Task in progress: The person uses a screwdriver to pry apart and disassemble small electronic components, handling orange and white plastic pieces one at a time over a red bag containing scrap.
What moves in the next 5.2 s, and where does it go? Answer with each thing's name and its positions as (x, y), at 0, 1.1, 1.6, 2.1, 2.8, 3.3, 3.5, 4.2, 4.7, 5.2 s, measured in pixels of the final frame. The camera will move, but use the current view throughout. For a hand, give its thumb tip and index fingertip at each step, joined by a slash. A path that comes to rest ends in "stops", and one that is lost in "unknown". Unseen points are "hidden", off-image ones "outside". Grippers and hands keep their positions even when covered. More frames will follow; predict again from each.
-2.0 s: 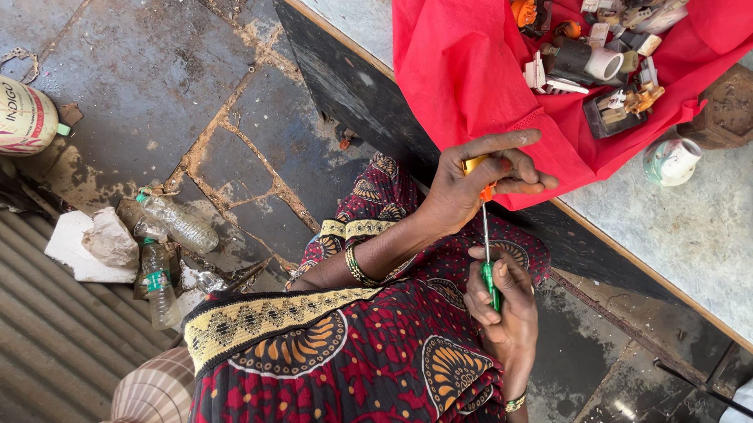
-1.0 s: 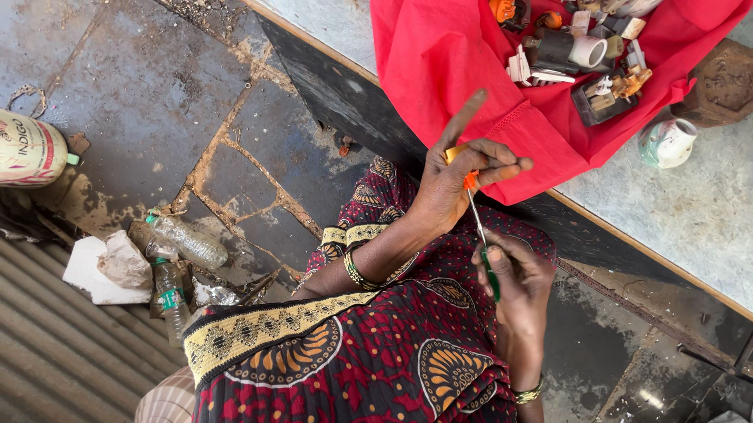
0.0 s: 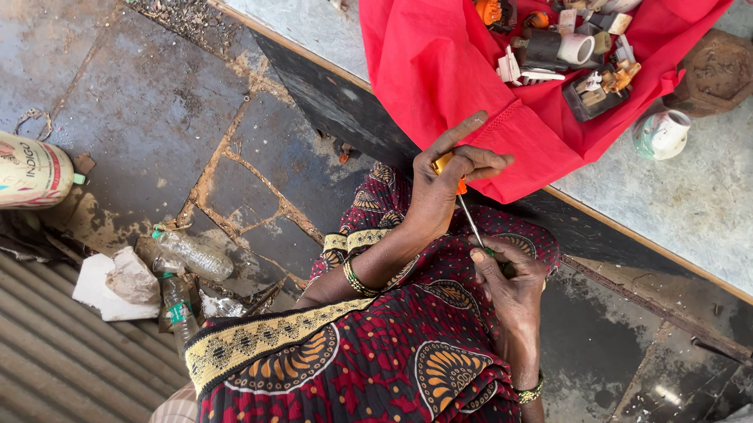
green-handled screwdriver: (481, 244) (485, 253) (481, 246) (491, 252) (490, 257) (497, 248) (498, 248) (497, 247) (494, 250) (489, 248)
small orange and yellow plastic component: (453, 176) (457, 182) (454, 181) (452, 180) (466, 182) (469, 182) (469, 181) (466, 182) (461, 185) (458, 182)
left hand: (465, 161)/(480, 118) (471, 166)/(492, 133) (466, 168)/(484, 134) (469, 168)/(493, 138) (461, 135)/(495, 142) (464, 134)/(497, 142) (464, 134)/(497, 141) (465, 135)/(499, 138) (476, 157)/(497, 134) (473, 155)/(489, 123)
right hand: (476, 253)/(477, 238) (499, 251)/(472, 240) (475, 257)/(482, 237) (503, 260)/(494, 241) (504, 265)/(490, 249) (503, 261)/(503, 241) (502, 260)/(503, 240) (497, 263)/(504, 242) (496, 262)/(501, 243) (486, 260)/(492, 242)

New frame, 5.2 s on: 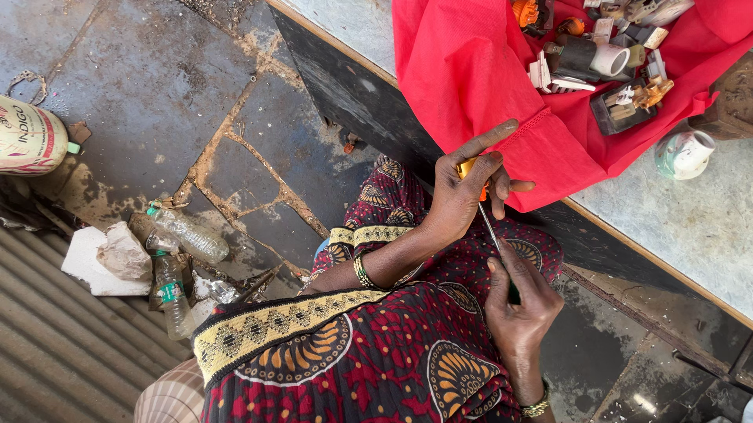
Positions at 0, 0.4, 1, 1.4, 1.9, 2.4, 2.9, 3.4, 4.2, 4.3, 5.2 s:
green-handled screwdriver: (500, 251) (492, 254) (489, 245) (484, 248) (490, 247) (488, 248) (477, 251) (487, 257) (479, 257) stops
small orange and yellow plastic component: (476, 182) (470, 183) (464, 179) (463, 180) (460, 177) (459, 177) (463, 178) (464, 180) stops
left hand: (496, 156)/(514, 125) (488, 154)/(506, 124) (479, 149)/(494, 123) (481, 151)/(501, 127) (474, 148)/(490, 119) (470, 145)/(489, 122) (479, 147)/(504, 133) (478, 150)/(503, 138) (484, 156)/(502, 138) stops
right hand: (496, 263)/(504, 245) (515, 252)/(484, 242) (484, 258)/(493, 234) (507, 250)/(482, 235) (486, 258)/(491, 237) (492, 253)/(492, 229) (494, 255)/(474, 240) (505, 264)/(480, 253) (480, 270)/(479, 249) (479, 270)/(478, 249) (493, 269)/(475, 253)

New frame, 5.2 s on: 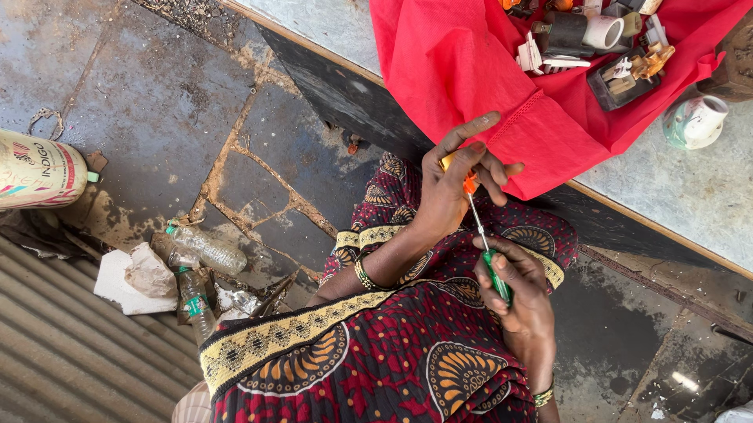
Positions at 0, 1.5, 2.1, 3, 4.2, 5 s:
green-handled screwdriver: (487, 249) (498, 240) (490, 248) (483, 246) (486, 238) (486, 224)
small orange and yellow plastic component: (462, 175) (463, 174) (460, 172) (462, 176) (452, 169) (470, 155)
left hand: (474, 145)/(497, 118) (481, 147)/(498, 116) (475, 142)/(498, 124) (473, 149)/(497, 128) (470, 140)/(489, 116) (494, 130)/(518, 103)
right hand: (499, 257)/(480, 242) (494, 247)/(502, 221) (507, 248)/(478, 236) (491, 252)/(471, 235) (483, 249)/(489, 226) (494, 234)/(478, 216)

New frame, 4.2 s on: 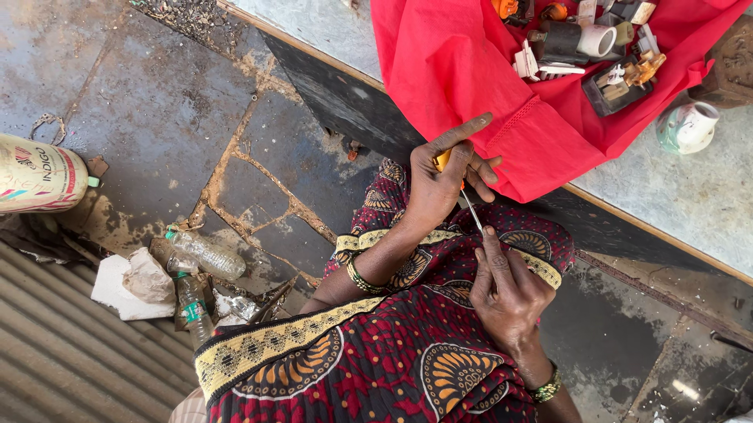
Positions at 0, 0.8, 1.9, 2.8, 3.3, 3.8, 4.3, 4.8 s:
green-handled screwdriver: (486, 239) (486, 225) (508, 238) (533, 230) (512, 238) (505, 229) (509, 232) (517, 237)
small orange and yellow plastic component: (452, 170) (469, 157) (491, 159) (477, 157) (482, 162) stops
left hand: (469, 142)/(488, 118) (493, 132)/(516, 106) (509, 127)/(541, 112) (496, 126)/(525, 112) (495, 127)/(525, 121) (502, 125)/(528, 120) (506, 131)/(528, 113) (512, 139)/(533, 113)
right hand: (483, 250)/(488, 227) (494, 235)/(478, 217) (522, 245)/(500, 219) (520, 234)/(536, 218) (522, 238)/(509, 223) (505, 242)/(505, 222) (505, 243)/(510, 225) (512, 247)/(523, 228)

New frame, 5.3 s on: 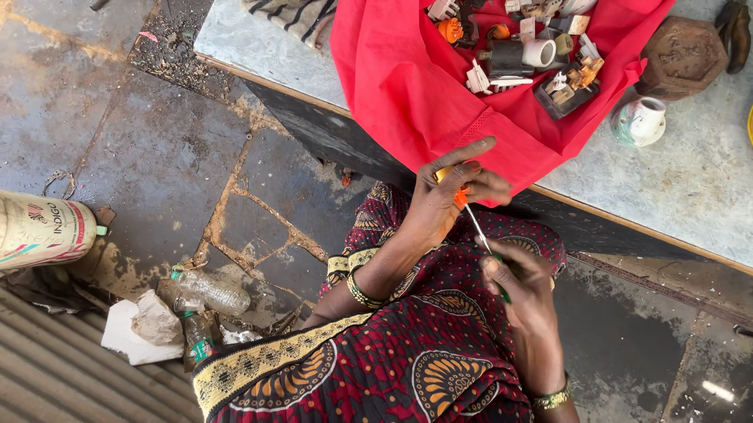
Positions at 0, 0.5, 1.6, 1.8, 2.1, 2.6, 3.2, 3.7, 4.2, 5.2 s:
green-handled screwdriver: (488, 251) (479, 253) (478, 249) (473, 245) (461, 247) (465, 259) (477, 262) (477, 250) (466, 258) (464, 256)
left hand: (470, 162)/(489, 141) (461, 153)/(473, 134) (446, 151)/(468, 142) (445, 151)/(466, 142) (436, 149)/(456, 137) (451, 149)/(475, 145) (458, 158)/(481, 156) (444, 154)/(466, 146) stops
right hand: (487, 262)/(483, 239) (491, 261)/(475, 227) (474, 266)/(470, 234) (487, 270)/(466, 228) (454, 256)/(458, 227) (479, 272)/(455, 244) (474, 275)/(472, 243) (466, 260)/(474, 230) (477, 269)/(453, 251) (463, 269)/(456, 246)

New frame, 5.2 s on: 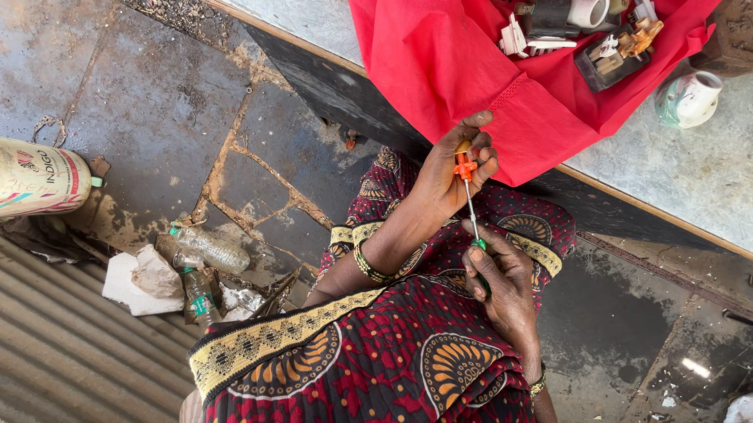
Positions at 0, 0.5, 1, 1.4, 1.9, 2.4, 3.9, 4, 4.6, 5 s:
green-handled screwdriver: (476, 236) (478, 238) (483, 237) (479, 240) (491, 236) (485, 237) (495, 231) stops
left hand: (470, 122)/(489, 118) (470, 122)/(493, 119) (477, 121)/(495, 119) (467, 125)/(489, 125) (462, 124)/(487, 126) (467, 124)/(488, 126) (459, 120)/(472, 115) (459, 120)/(474, 116) (467, 119)/(483, 117) (482, 124)/(495, 119)
right hand: (475, 250)/(468, 225) (481, 253)/(469, 229) (481, 251)/(477, 226) (491, 253)/(470, 231) (487, 248)/(493, 220) (498, 242)/(478, 220) (495, 244)/(487, 215) (503, 242)/(485, 221) (510, 237)/(477, 226) (496, 246)/(488, 223)

